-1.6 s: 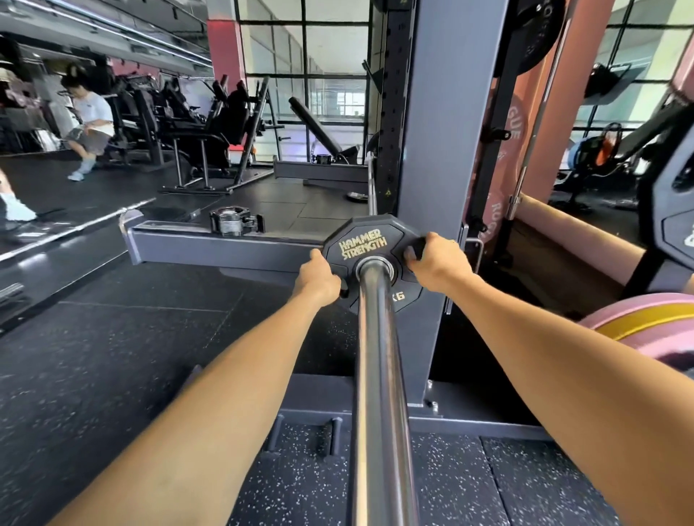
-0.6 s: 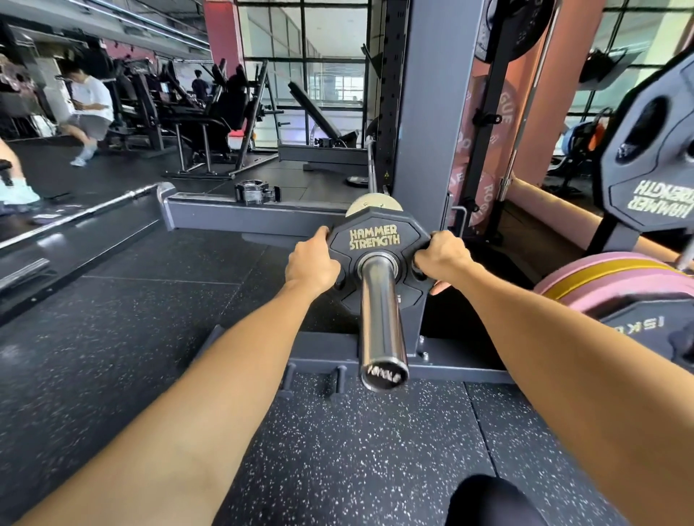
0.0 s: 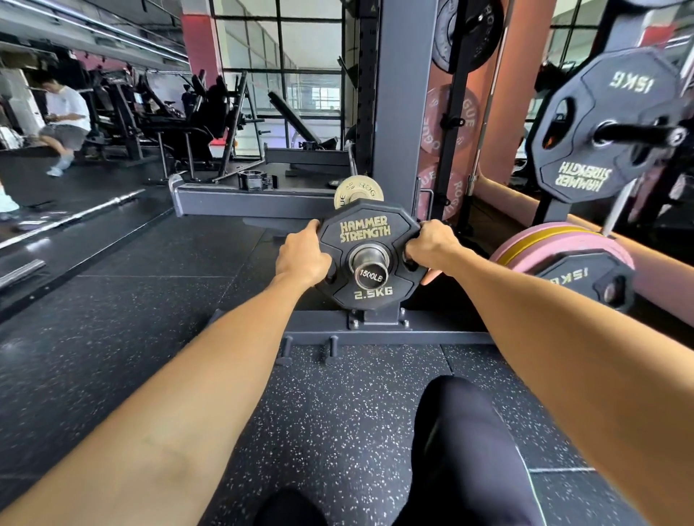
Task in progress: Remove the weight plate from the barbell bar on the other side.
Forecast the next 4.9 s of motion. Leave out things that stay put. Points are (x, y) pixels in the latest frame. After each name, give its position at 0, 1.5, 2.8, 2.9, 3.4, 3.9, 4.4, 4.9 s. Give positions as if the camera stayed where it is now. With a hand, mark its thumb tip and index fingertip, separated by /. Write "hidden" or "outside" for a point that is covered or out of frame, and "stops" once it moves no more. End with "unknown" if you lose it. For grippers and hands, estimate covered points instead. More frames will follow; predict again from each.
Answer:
black 2.5 kg Hammer Strength plate: (369, 257) (425, 136) outside outside outside outside outside outside
left hand: (315, 256)/(318, 225) (374, 107)/(378, 96) outside outside outside outside outside outside
right hand: (415, 253)/(409, 252) (488, 117)/(485, 126) outside outside outside outside outside outside

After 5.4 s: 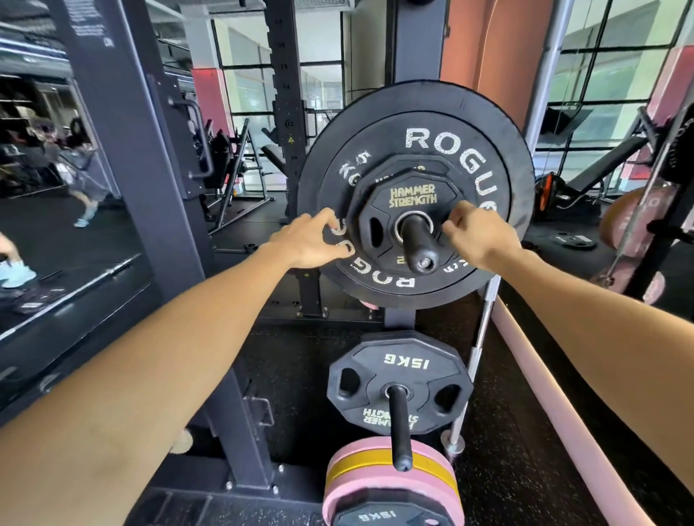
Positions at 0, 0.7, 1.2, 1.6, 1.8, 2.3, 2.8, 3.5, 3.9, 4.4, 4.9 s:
small cream Rogue plate: (180, 440) (180, 440) (180, 440) (180, 440) (180, 440) (180, 440) (177, 432) (142, 487) outside outside outside
left hand: (349, 250)/(336, 232) (6, 276)/(18, 251) outside outside (10, 301)/(23, 281) (108, 390)/(113, 371) (156, 440)/(155, 434) (117, 497)/(115, 490) outside outside outside
right hand: (447, 223)/(453, 226) (140, 250)/(166, 248) (37, 251)/(75, 241) (64, 258)/(100, 254) (86, 285)/(116, 280) (158, 383)/(180, 372) (177, 440)/(189, 440) (140, 501)/(152, 498) outside outside outside

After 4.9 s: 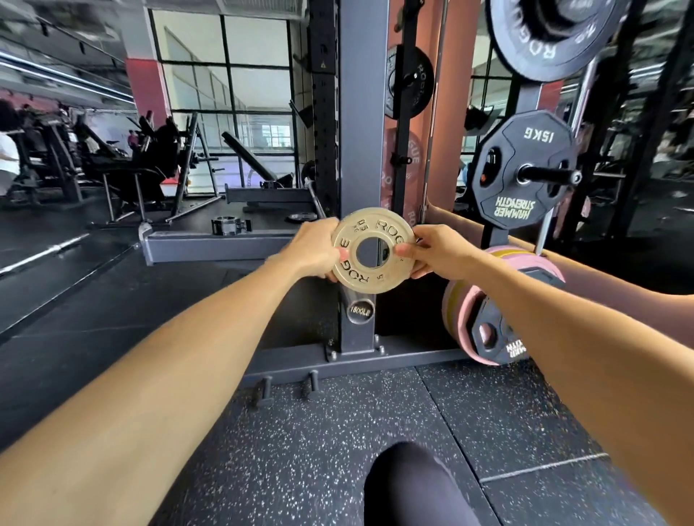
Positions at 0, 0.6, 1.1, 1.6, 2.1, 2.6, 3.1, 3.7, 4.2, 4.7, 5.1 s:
small cream Rogue plate: (373, 251) (366, 78) outside outside outside outside outside outside outside outside outside
left hand: (345, 246)/(345, 239) (340, 77)/(339, 74) outside outside outside outside outside outside outside outside outside
right hand: (395, 243)/(400, 245) (385, 72)/(387, 81) outside outside outside outside outside outside outside outside outside

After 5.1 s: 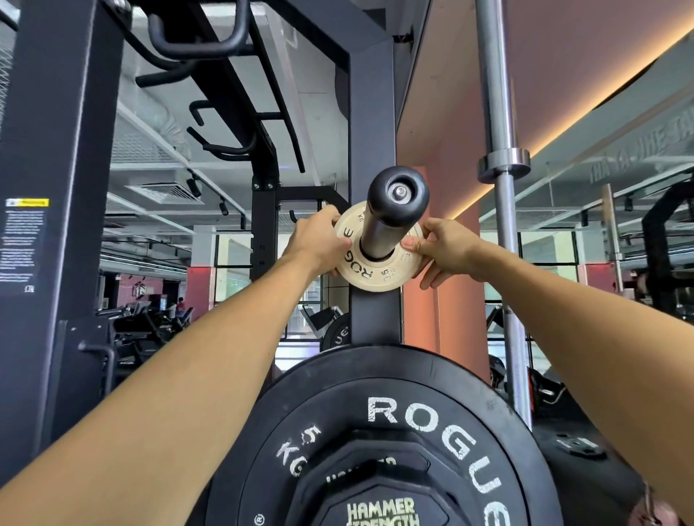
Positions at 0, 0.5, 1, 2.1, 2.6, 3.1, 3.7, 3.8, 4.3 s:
black 2.5 kg Hammer Strength plate: (385, 514) (385, 514) (385, 514) outside outside hidden hidden hidden hidden
left hand: (337, 238)/(346, 227) (344, 291)/(322, 267) (326, 482)/(320, 459) outside outside unknown
right hand: (403, 238)/(413, 245) (402, 287)/(418, 289) (424, 472)/(452, 466) outside outside unknown

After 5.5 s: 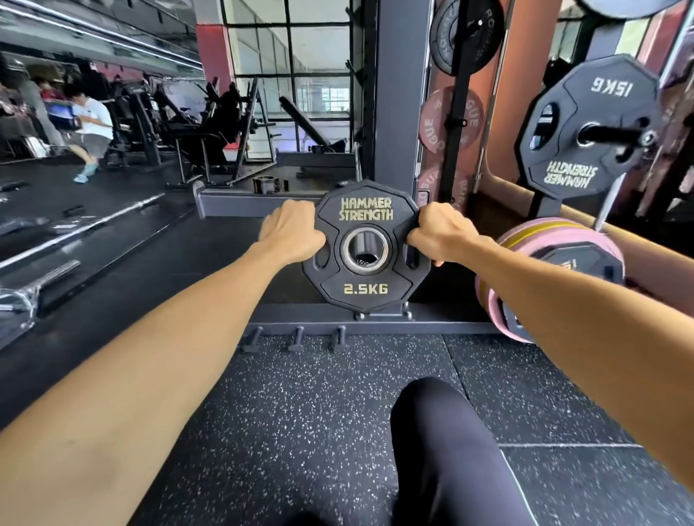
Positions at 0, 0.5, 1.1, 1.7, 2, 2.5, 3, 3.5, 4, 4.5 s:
black 2.5 kg Hammer Strength plate: (365, 248) (367, 260) (366, 263) (365, 243) (364, 233) (363, 215) (362, 202) stops
left hand: (306, 236)/(305, 232) (314, 251)/(314, 245) (315, 256)/(315, 230) (327, 239)/(318, 219) (329, 229)/(317, 213) (333, 213)/(322, 200) (335, 200)/(327, 190) (334, 201)/(330, 188) (349, 199)/(338, 190) (376, 95)/(360, 91)
right hand: (419, 238)/(430, 245) (416, 249)/(424, 255) (411, 259)/(412, 250) (403, 236)/(409, 231) (397, 226)/(406, 222) (389, 209)/(396, 206) (386, 197)/(391, 196) (385, 197)/(391, 196) (386, 199)/(398, 189) (413, 105)/(421, 97)

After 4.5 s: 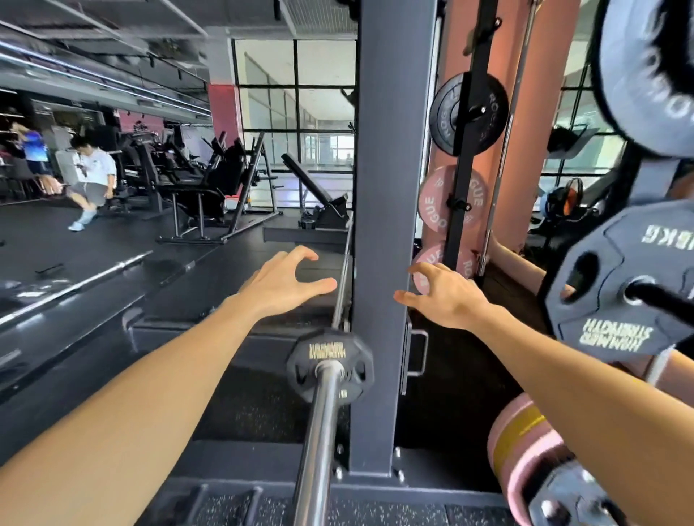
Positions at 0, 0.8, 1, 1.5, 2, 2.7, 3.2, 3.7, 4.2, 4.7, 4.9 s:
left hand: (337, 280)/(320, 259) outside outside outside outside outside outside outside outside outside outside
right hand: (395, 289)/(409, 265) outside outside outside outside outside outside outside outside outside outside

